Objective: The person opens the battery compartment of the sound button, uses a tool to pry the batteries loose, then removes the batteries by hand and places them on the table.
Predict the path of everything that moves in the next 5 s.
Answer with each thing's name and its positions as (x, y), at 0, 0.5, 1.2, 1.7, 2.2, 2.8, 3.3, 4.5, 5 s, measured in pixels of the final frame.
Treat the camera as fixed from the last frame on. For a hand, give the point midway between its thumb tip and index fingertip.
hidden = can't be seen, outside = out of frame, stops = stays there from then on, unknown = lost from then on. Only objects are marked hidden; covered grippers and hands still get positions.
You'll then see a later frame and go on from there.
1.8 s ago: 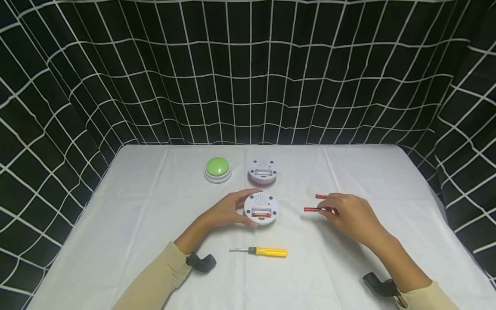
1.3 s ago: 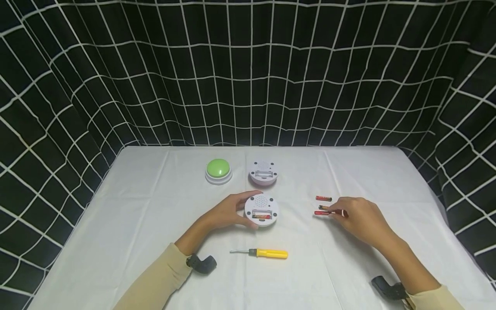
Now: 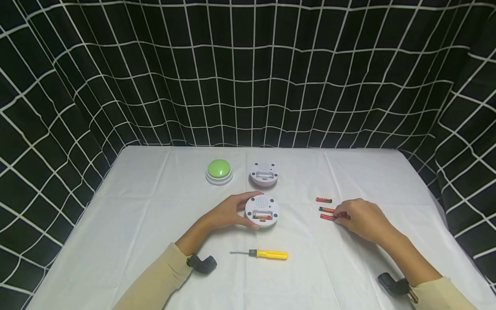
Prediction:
right hand: (338, 213) (337, 211) (321, 209) (303, 206) (289, 207) (277, 211) (275, 213) (278, 212) (282, 209)

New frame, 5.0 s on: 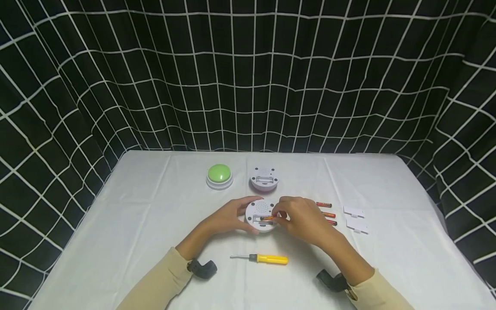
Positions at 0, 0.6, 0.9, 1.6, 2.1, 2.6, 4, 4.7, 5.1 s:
red-orange AAA battery: (267, 219) (283, 216) (294, 219) (312, 227) (321, 229) (325, 228) (327, 230) hidden hidden
right hand: (282, 212) (295, 212) (304, 215) (323, 223) (331, 224) (335, 223) (336, 225) (326, 220) (310, 215)

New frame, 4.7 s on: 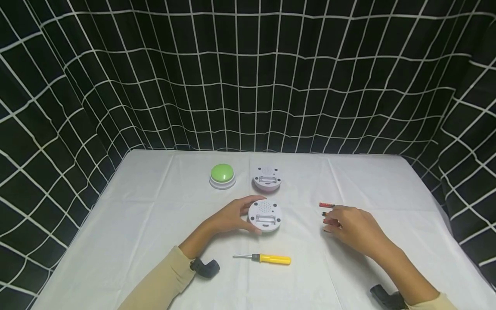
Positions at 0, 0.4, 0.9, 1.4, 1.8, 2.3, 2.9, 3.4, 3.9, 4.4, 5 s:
white round sound button: (265, 215) (265, 215) (265, 215) (266, 216) (265, 215) (273, 205) (292, 192) (306, 180) (313, 179) stops
left hand: (272, 209) (272, 210) (273, 208) (273, 209) (273, 208) (279, 200) (297, 188) (309, 176) (313, 175) stops
right hand: (329, 220) (313, 216) (294, 210) (287, 211) (285, 211) (291, 203) (309, 190) (321, 180) (325, 178) stops

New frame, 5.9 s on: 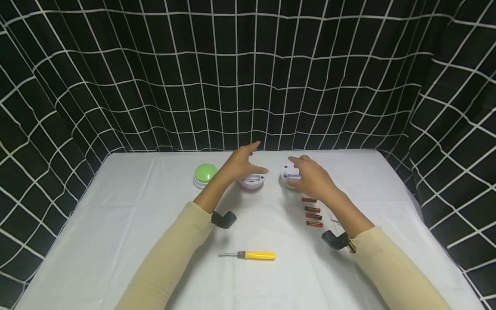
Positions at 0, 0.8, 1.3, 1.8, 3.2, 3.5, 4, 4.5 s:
green-topped sound button: (205, 176) (205, 176) (205, 176) (205, 177) (221, 181) (224, 190) (233, 194) (241, 193)
white battery cover: hidden hidden hidden hidden (224, 185) (227, 195) (238, 200) (245, 200)
left hand: (273, 156) (222, 162) (217, 172) (219, 173) (228, 175) (232, 182) (240, 182) (249, 191)
right hand: (294, 168) (237, 172) (225, 177) (222, 178) (242, 174) (244, 180) (252, 186) (261, 190)

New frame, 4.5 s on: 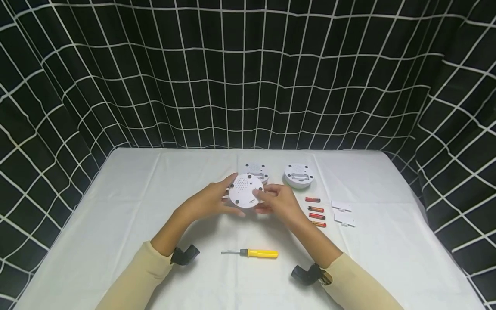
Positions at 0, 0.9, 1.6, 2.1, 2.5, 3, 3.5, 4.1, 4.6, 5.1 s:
green-topped sound button: (246, 191) (247, 205) (249, 211) stops
white battery cover: (250, 198) (248, 213) (249, 217) (246, 219) (247, 219) (245, 219) (246, 217) stops
left hand: (254, 189) (257, 202) stops
right hand: (265, 189) (261, 199) (262, 207) (257, 209) (259, 213) (264, 217) (261, 215) (262, 212) (266, 212) (269, 212)

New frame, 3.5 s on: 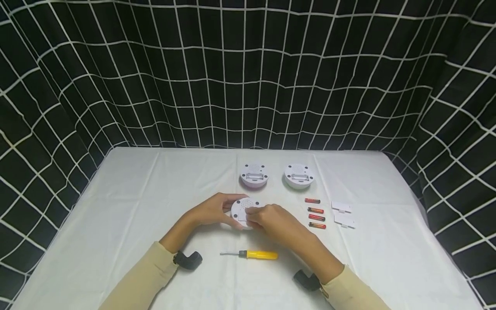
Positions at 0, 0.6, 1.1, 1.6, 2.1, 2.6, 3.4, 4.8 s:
white battery cover: (245, 218) (245, 218) (245, 216) (245, 216) (265, 210) (302, 214) (340, 225) (340, 229)
right hand: (260, 216) (261, 213) (265, 213) (269, 213) (282, 208) (309, 212) (344, 223) (347, 228)

